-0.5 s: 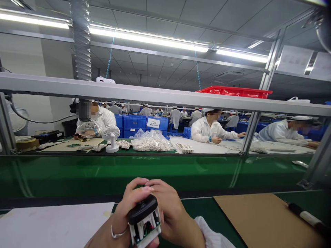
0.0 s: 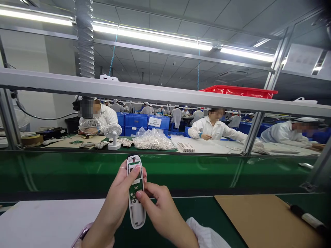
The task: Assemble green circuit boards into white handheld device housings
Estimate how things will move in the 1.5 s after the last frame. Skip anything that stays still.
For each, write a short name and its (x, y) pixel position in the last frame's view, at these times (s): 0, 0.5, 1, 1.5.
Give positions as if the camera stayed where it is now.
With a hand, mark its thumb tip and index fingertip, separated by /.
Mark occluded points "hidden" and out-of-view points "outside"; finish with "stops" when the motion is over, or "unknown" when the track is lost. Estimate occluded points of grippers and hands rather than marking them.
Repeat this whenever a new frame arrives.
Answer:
white device housing with fitted circuit board: (136, 192) (140, 191) (143, 190) (176, 168)
left hand: (141, 163)/(142, 168) (144, 164)/(144, 166) (148, 166)/(149, 164) (127, 156)/(129, 152)
right hand: (139, 191)/(138, 204) (136, 193)/(134, 190) (143, 176)/(140, 174) (174, 169)/(177, 168)

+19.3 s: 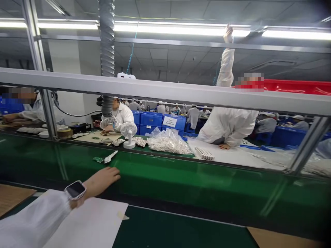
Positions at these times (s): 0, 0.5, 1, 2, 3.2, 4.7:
white handheld device housing: (110, 157) (123, 159) (138, 162) (162, 244) outside (166, 247)
green circuit board with display: (98, 160) (125, 164) (152, 169) (179, 229) (190, 234) outside

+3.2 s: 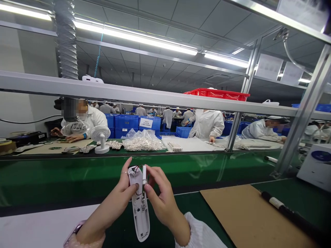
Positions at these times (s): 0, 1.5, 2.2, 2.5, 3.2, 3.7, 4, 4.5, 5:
white handheld device housing: (139, 204) (129, 198) (134, 199) (136, 202) (136, 201) (135, 204) (135, 202) (131, 205) (133, 202)
green circuit board with display: (144, 184) (132, 199) (137, 195) (139, 195) (138, 194) (140, 194) (148, 192) (137, 194) (136, 194)
left hand: (140, 179)/(131, 158) (133, 166)/(131, 158) (138, 166)/(132, 156) (138, 167)/(132, 156) (143, 178)/(135, 157) (138, 184)/(137, 159) (147, 195)/(129, 158) (136, 180)/(131, 157) (139, 174)/(133, 156)
right hand: (146, 186)/(145, 166) (134, 200)/(133, 181) (137, 196)/(137, 176) (140, 193)/(140, 174) (137, 193)/(139, 172) (139, 194)/(141, 173) (149, 191)/(143, 172) (137, 197)/(139, 174) (137, 193)/(139, 174)

